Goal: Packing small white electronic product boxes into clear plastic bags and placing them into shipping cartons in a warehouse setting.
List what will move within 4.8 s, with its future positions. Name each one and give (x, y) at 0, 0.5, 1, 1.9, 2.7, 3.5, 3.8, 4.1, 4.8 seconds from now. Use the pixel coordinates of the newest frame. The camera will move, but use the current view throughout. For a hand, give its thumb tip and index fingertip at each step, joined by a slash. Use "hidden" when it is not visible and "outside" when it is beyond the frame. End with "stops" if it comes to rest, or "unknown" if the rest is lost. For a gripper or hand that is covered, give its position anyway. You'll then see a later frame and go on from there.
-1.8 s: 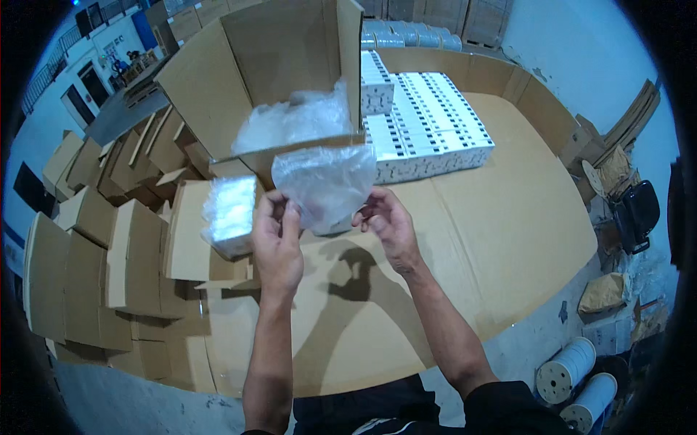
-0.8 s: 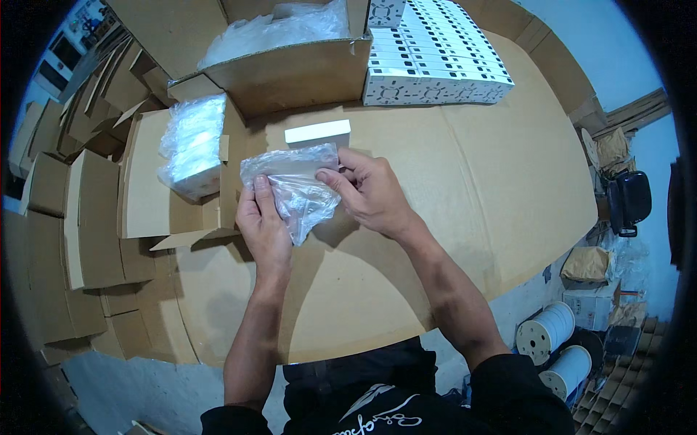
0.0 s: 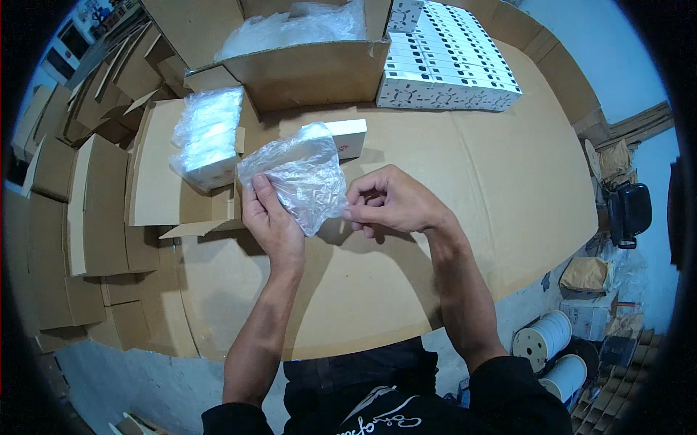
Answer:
clear plastic bag: (298, 177) (320, 188) (354, 172) (332, 187) (344, 202) (345, 213) (352, 222) (348, 210) (344, 208)
left hand: (255, 174)/(278, 169) (278, 174)/(296, 177) (311, 178)/(316, 189) (338, 200)/(317, 177) (352, 221)/(340, 191) (352, 224)/(338, 198) (357, 233)/(342, 195) (355, 250)/(344, 209) (345, 242)/(336, 206)
right hand: (348, 211)/(351, 216) (347, 209)/(349, 212) (389, 133)/(374, 142) (362, 150)/(357, 153) (352, 183)/(346, 162) (352, 197)/(354, 182) (352, 209)/(345, 186) (350, 214)/(332, 176) (348, 211)/(345, 188)

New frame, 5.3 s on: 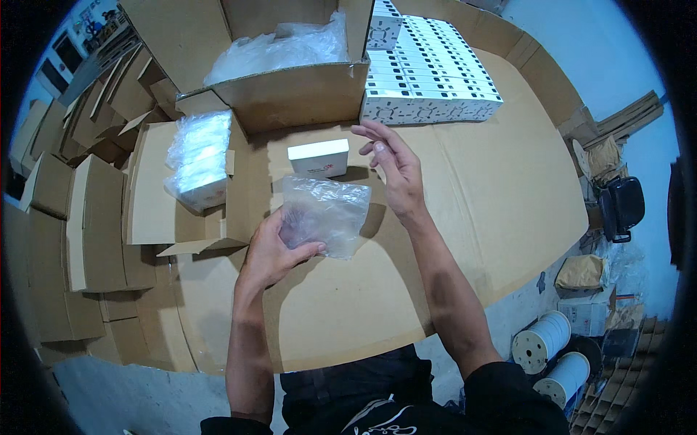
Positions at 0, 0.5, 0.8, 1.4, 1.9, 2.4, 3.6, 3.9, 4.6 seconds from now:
clear plastic bag: (325, 214) (324, 213) (322, 212) (320, 211) (319, 216) (323, 230) (308, 212) (309, 208) (314, 192)
small white box with logo: (319, 159) (330, 154) (345, 125) (336, 138) (337, 161) (328, 189) (307, 202) (308, 204) (319, 199)
left hand: (323, 249)/(311, 214) (322, 245)/(308, 209) (323, 246)/(306, 209) (319, 244)/(304, 206) (319, 240)/(303, 204) (316, 224)/(309, 200) (271, 191)/(271, 189) (264, 191)/(268, 189) (263, 188)/(266, 178)
right hand: (369, 150)/(363, 122) (349, 161)/(347, 138) (375, 142)/(382, 133) (371, 151)/(379, 141) (372, 157)/(378, 148) (354, 173)/(361, 164) (340, 185)/(339, 186) (345, 181)/(344, 183) (340, 200)/(339, 163)

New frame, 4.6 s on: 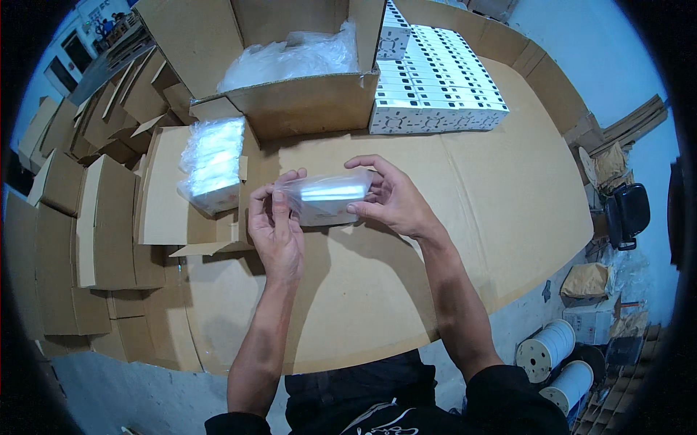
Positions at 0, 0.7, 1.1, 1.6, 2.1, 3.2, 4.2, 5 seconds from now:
clear plastic bag: (325, 198) (325, 206) (325, 204) (326, 202) (328, 204) (331, 207) (218, 188) (216, 195)
small white box with logo: (330, 204) (332, 208) (331, 208) (332, 205) (331, 206) (332, 207) (224, 187) (221, 197)
left hand: (275, 193)/(278, 184) (318, 202)/(317, 196) (310, 197)/(300, 205) (310, 196)/(299, 203) (321, 213)/(290, 206) (336, 210)/(320, 187) (338, 267)/(312, 228) (340, 265)/(312, 227)
right hand: (350, 206)/(349, 171) (352, 197)/(344, 191) (352, 195)/(363, 198) (366, 208)/(352, 190) (359, 207)/(346, 190) (360, 207)/(350, 188) (261, 176)/(252, 161) (243, 186)/(238, 173)

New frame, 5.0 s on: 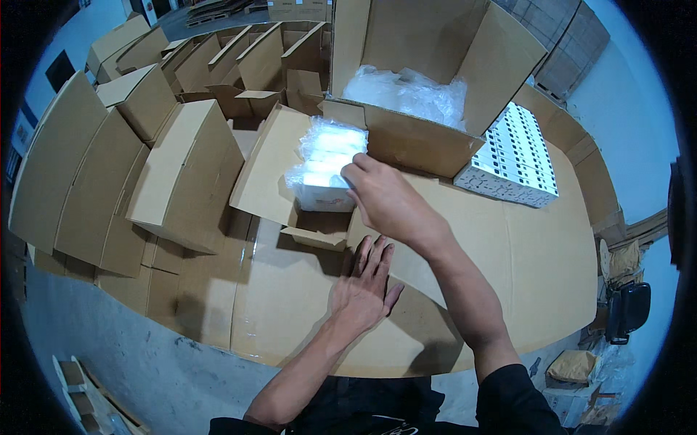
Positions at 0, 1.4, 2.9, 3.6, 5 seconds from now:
small white box with logo: hidden (489, 112) (441, 210) (423, 192) (438, 199)
left hand: (399, 287)/(386, 247) (393, 246)/(391, 217) (400, 196)/(401, 197) (395, 205)/(389, 187) (436, 97)/(421, 93)
right hand: (351, 191)/(351, 179) (495, 142)/(503, 121) (443, 222)/(449, 202) (430, 217)/(434, 209) (422, 232)/(442, 201)

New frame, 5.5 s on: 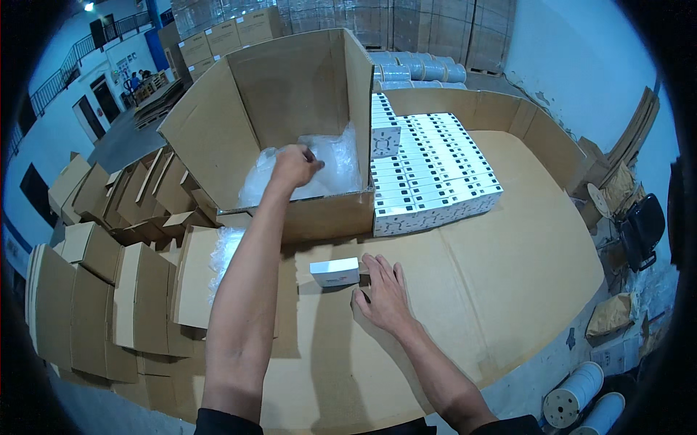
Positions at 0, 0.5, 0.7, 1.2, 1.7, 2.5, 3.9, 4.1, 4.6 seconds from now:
clear plastic bag: hidden (305, 166) (344, 283) (347, 319) (362, 315) (358, 324) (369, 314) (362, 322) (350, 328)
left hand: (321, 166)/(311, 165) (310, 192)/(289, 169) (341, 299)/(324, 266) (337, 316)/(337, 306) (334, 321)/(335, 314) (342, 326)/(342, 321) (338, 346)/(338, 324) (335, 321)/(334, 312) (310, 307)/(317, 311)
right hand: (360, 292)/(369, 258) (364, 289)/(372, 258) (378, 282)/(381, 265) (366, 302)/(365, 289) (387, 281)/(387, 275) (377, 288)/(379, 278) (404, 276)/(396, 287) (394, 281)/(389, 293) (384, 287)/(381, 297)

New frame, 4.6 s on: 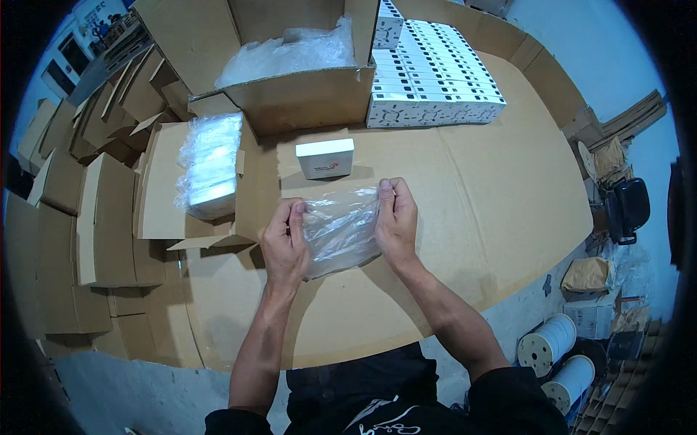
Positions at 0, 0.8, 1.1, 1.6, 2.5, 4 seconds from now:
left hand: (295, 203)/(301, 210) (296, 204)/(305, 214) (294, 206)/(295, 203) (337, 240)/(319, 205) (336, 240)/(310, 206) (338, 250)/(320, 212)
right hand: (379, 182)/(375, 195) (371, 191)/(368, 204) (369, 189)/(363, 203) (369, 190)/(374, 165) (342, 204)/(343, 197) (343, 220)/(345, 212)

